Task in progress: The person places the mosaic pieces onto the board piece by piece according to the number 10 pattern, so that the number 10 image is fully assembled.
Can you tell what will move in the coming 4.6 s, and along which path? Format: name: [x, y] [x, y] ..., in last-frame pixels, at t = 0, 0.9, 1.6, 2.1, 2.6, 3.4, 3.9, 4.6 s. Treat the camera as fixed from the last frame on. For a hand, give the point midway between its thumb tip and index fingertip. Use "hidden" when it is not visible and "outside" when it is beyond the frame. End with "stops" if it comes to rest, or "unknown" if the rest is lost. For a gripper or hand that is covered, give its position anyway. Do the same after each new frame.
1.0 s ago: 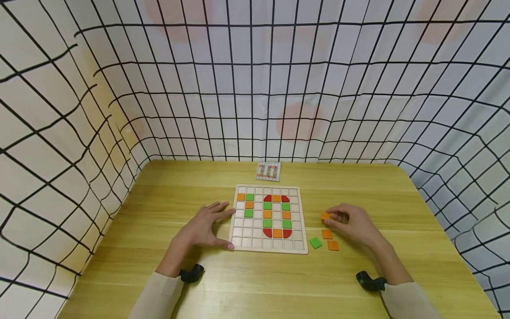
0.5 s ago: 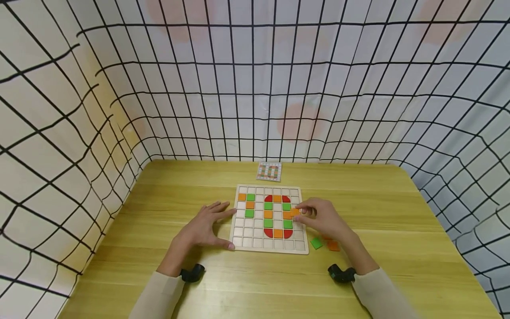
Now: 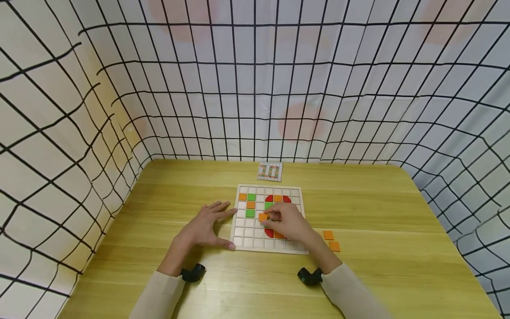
orange square tile: [263, 217] [250, 221] stops
green square tile: [317, 244] [317, 244] [317, 244] [317, 244] [317, 244] [317, 243] [316, 235] [295, 225]
right hand: [266, 220] [253, 223] [265, 218] [295, 218] [313, 229] [319, 243] [318, 237] [297, 228]

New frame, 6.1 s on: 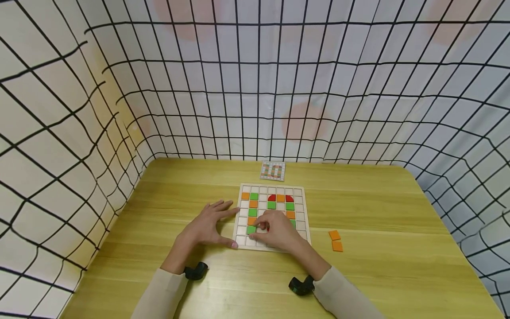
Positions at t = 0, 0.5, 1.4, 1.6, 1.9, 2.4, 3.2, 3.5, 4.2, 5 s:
orange square tile: [335, 235] [335, 235] [335, 235] [335, 235] [335, 235] [335, 235] [339, 226] [336, 222] [302, 217] [267, 222]
right hand: [254, 232] [255, 232] [294, 221] [307, 221] [326, 222] [338, 224] [341, 225] [338, 223] [305, 220] [270, 224]

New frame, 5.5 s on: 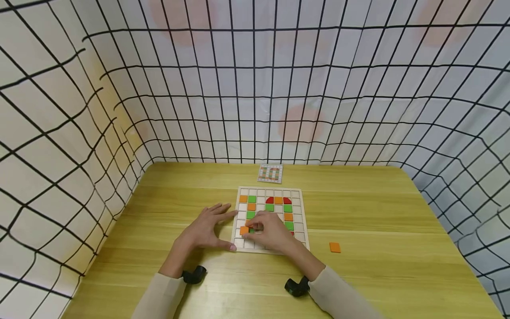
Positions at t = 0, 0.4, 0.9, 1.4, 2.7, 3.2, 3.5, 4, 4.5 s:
orange square tile: [335, 247] [335, 247] [335, 247] [335, 247] [335, 247] [336, 247] [335, 243] [330, 232] [311, 223]
right hand: [248, 232] [244, 233] [243, 233] [258, 227] [330, 235] [336, 244] [336, 243] [330, 233] [311, 225]

